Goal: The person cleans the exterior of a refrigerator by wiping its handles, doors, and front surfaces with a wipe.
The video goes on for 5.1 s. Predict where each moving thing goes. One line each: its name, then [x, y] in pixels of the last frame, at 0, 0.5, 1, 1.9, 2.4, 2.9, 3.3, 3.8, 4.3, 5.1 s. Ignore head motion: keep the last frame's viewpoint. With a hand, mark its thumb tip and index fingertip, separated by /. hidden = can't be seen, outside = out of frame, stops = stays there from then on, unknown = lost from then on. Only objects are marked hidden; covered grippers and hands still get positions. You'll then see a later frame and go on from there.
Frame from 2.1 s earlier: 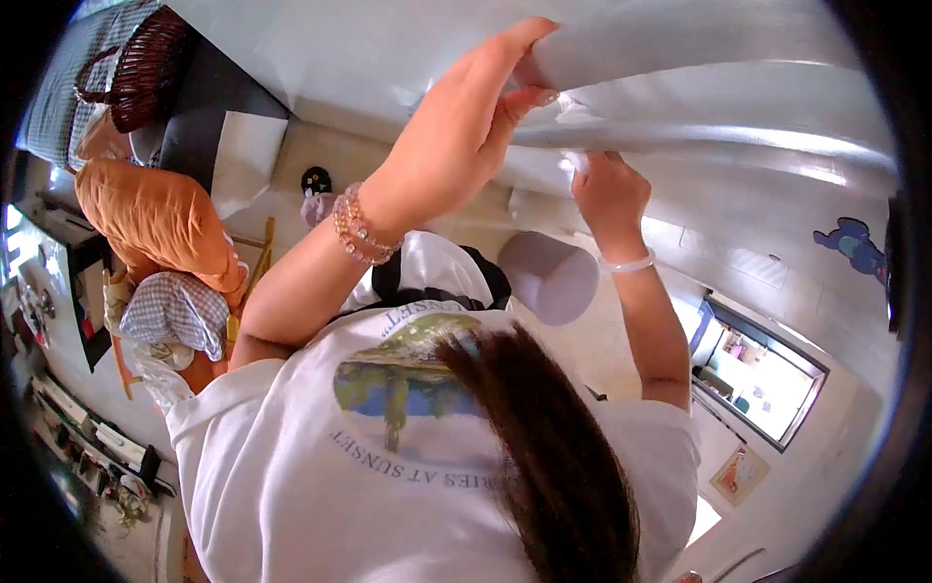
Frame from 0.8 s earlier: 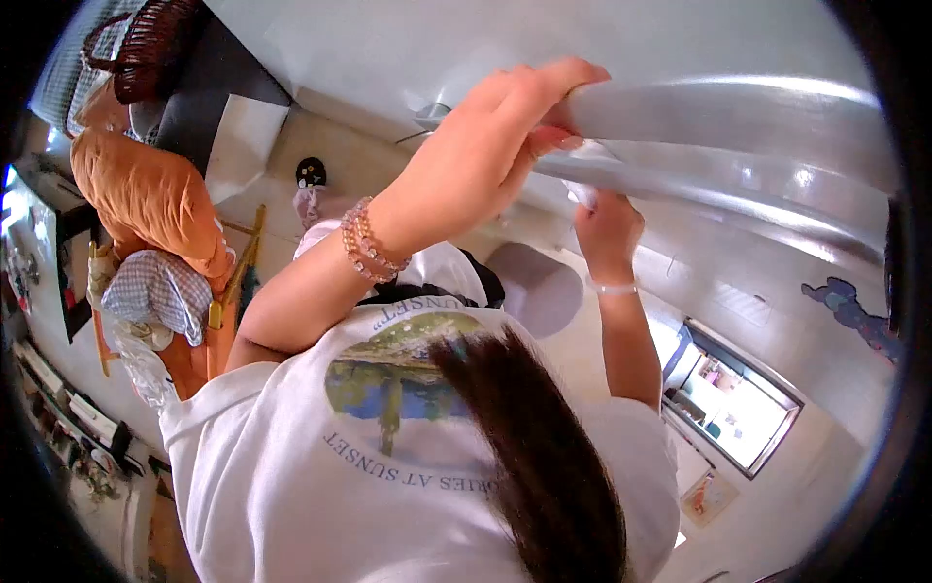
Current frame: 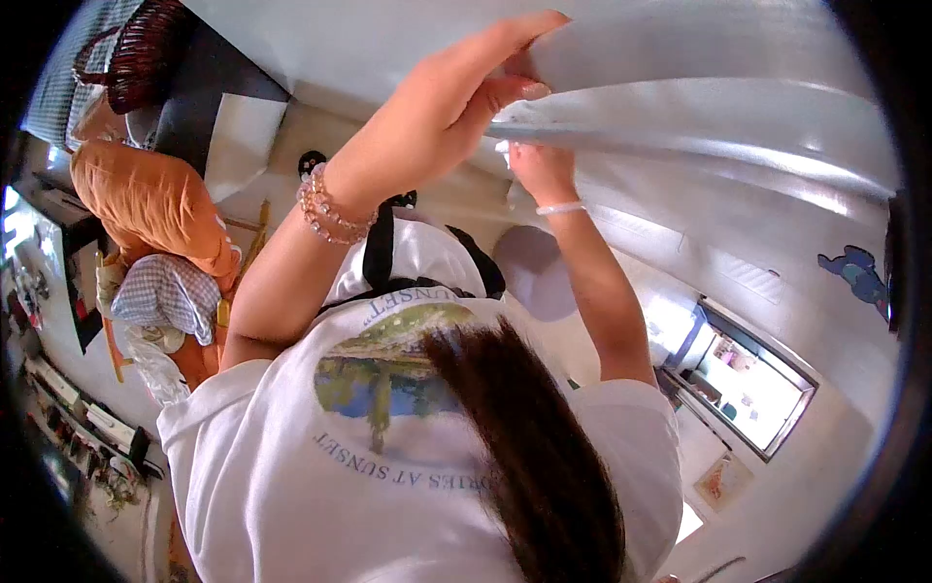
white wipe: [505, 146] [498, 144] [497, 191] [532, 193] [523, 111] [539, 108] [544, 104] [498, 110] stops
left hand: [520, 92]/[554, 34] [516, 89]/[548, 29] [440, 178]/[445, 157] [478, 177]/[485, 178] [460, 134]/[468, 121] [466, 153]/[472, 120] [449, 162]/[452, 128] [445, 168]/[450, 141] [426, 180]/[433, 149] [444, 163]/[457, 139]
right hand: [518, 135]/[521, 116] [509, 131]/[510, 113] [536, 184]/[496, 184] [585, 166]/[565, 159] [517, 137]/[516, 127] [528, 136]/[525, 116] [527, 136]/[524, 123] [505, 133]/[501, 123] [517, 134]/[516, 131] [515, 135]/[510, 122]

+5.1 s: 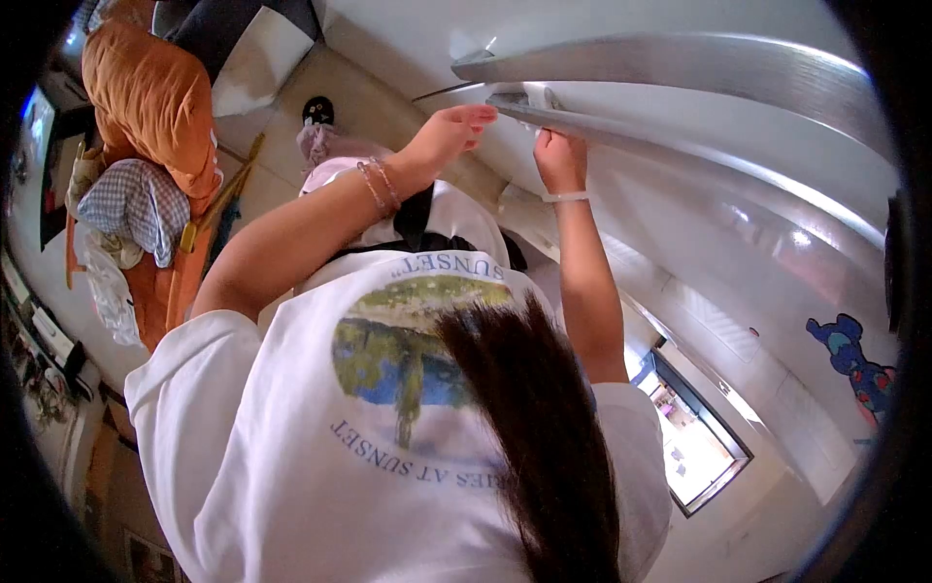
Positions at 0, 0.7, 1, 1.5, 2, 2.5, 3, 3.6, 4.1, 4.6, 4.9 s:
white wipe: [542, 99] [547, 97] [534, 94] [535, 101] [535, 96] [548, 99] [581, 104] [610, 109] [658, 113] [533, 95] [577, 97]
left hand: [476, 131]/[494, 112] [456, 140]/[475, 119] [446, 147]/[466, 123] [436, 143]/[457, 116] [452, 135]/[475, 110] [448, 137]/[472, 110] [427, 143]/[450, 113] [436, 125]/[457, 100] [449, 126]/[471, 100] [426, 130]/[447, 104] [440, 133]/[463, 110]
right hand: [549, 127]/[548, 114] [553, 121]/[552, 103] [544, 119]/[543, 119] [552, 132]/[549, 122] [548, 128]/[544, 112] [548, 121]/[544, 123] [575, 136]/[568, 125] [584, 133]/[573, 125] [631, 135]/[622, 119] [543, 126]/[536, 125] [571, 124]/[572, 99]

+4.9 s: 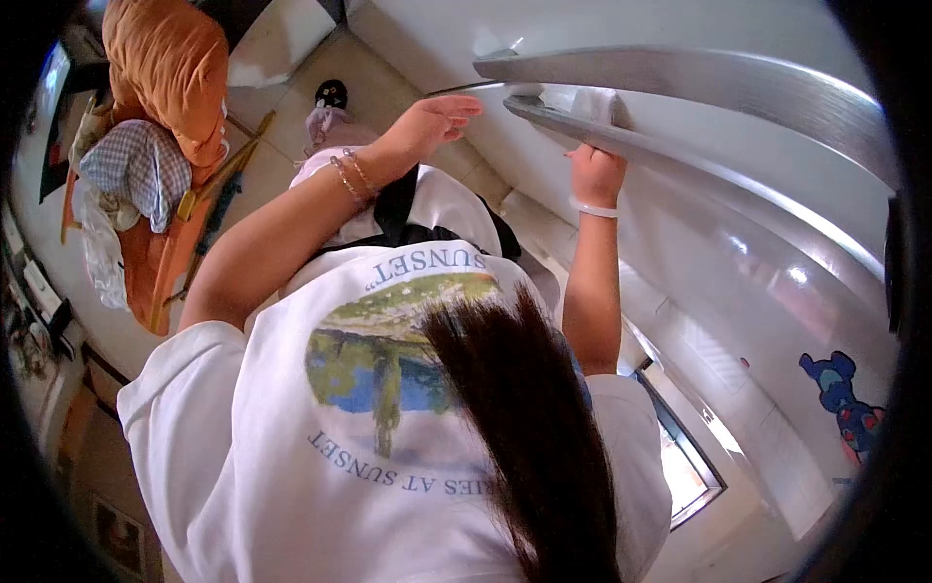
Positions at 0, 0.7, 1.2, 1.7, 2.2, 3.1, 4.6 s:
white wipe: [594, 106] [552, 100] [549, 98] [528, 94] [579, 103] [567, 99] [568, 103]
left hand: [454, 125]/[479, 106] [556, 98]/[552, 104] [532, 88]/[529, 96] [517, 83]/[519, 88] [576, 78]/[575, 85] [551, 78]/[553, 87] [554, 80]/[563, 89]
right hand: [585, 133]/[589, 108] [558, 125]/[547, 122] [567, 175]/[561, 162] [531, 185]/[522, 174] [521, 188]/[511, 179] [504, 201]/[494, 194] [502, 193]/[492, 188]

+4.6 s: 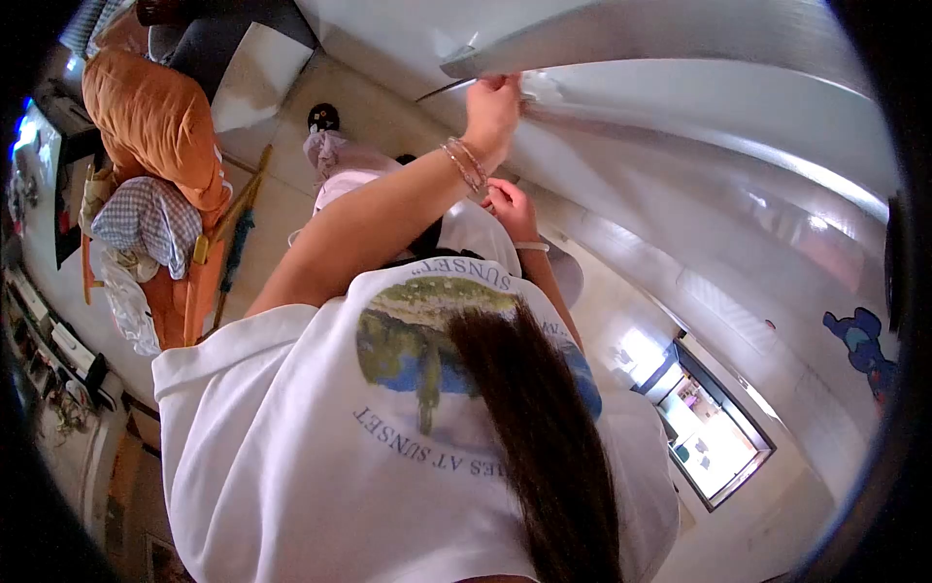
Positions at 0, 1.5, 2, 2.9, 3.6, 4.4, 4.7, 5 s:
white wipe: [536, 87] [510, 88] [490, 92] [472, 87] [614, 95] [497, 154] [514, 177] [657, 188]
left hand: [516, 68]/[528, 75] [496, 83]/[506, 76] [488, 89]/[493, 92] [472, 89]/[480, 91] [576, 93]/[589, 77] [475, 153]/[477, 152] [472, 167]/[476, 168] [417, 130]/[425, 136]
right hand: [493, 189]/[483, 185] [494, 193]/[485, 191] [490, 197]/[483, 194] [495, 195]/[486, 193] [490, 193]/[481, 192] [514, 165]/[496, 150] [521, 174]/[517, 169] [637, 181]/[651, 180]

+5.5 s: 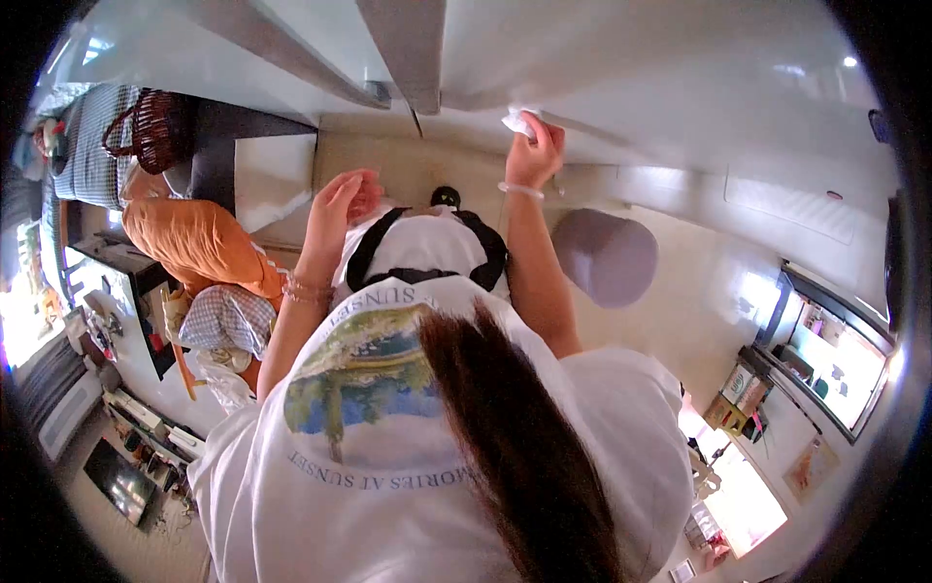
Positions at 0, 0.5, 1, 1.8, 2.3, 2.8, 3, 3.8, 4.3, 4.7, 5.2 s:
white wipe: [520, 121] [464, 91] [505, 114] [576, 128] [578, 128] [575, 124] [578, 118] [626, 92] [716, 115] [815, 137] [782, 100]
left hand: [352, 173]/[369, 172] [356, 151]/[374, 150] [340, 210]/[355, 234] unknown
right hand: [512, 125]/[518, 108] [482, 111]/[484, 90] [511, 119]/[512, 104] [583, 136]/[598, 128] [585, 137]/[600, 128] [574, 125]/[589, 124] [585, 125]/[597, 120] [626, 93]/[659, 77] [713, 139]/[751, 124] [796, 156]/[828, 145] [792, 153]/[814, 138]

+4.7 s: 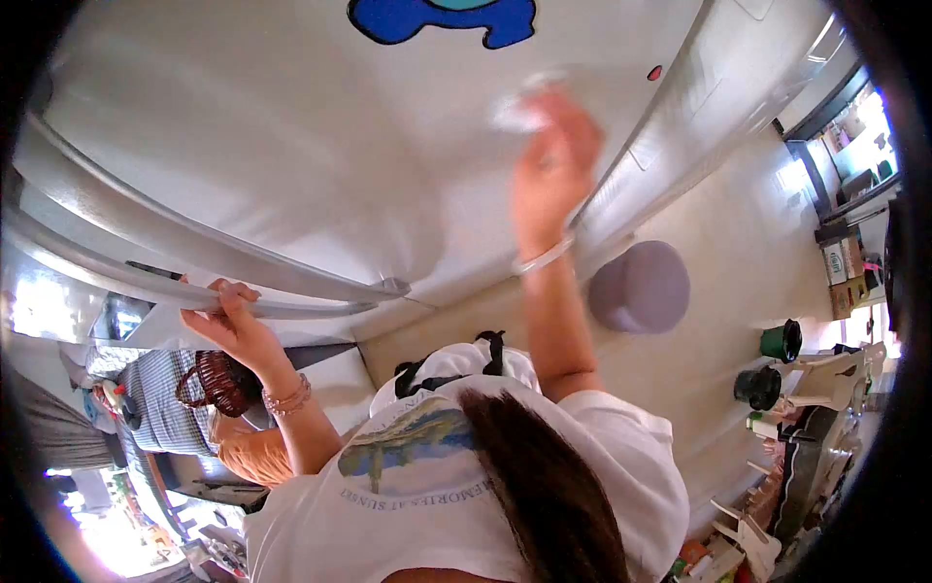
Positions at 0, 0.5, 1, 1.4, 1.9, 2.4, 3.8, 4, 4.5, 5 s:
white wipe: [524, 105] [478, 127] [521, 121] [525, 104] [512, 158] [602, 72] [559, 150] [564, 172] [528, 184] [533, 154]
right hand: [538, 129]/[527, 100] [538, 130]/[516, 112] [551, 135]/[541, 109] [542, 134]/[532, 112] [543, 158]/[534, 143] [618, 102]/[616, 80] [579, 165]/[582, 139] [580, 182]/[583, 157] [550, 189]/[544, 169] [552, 169]/[548, 157]

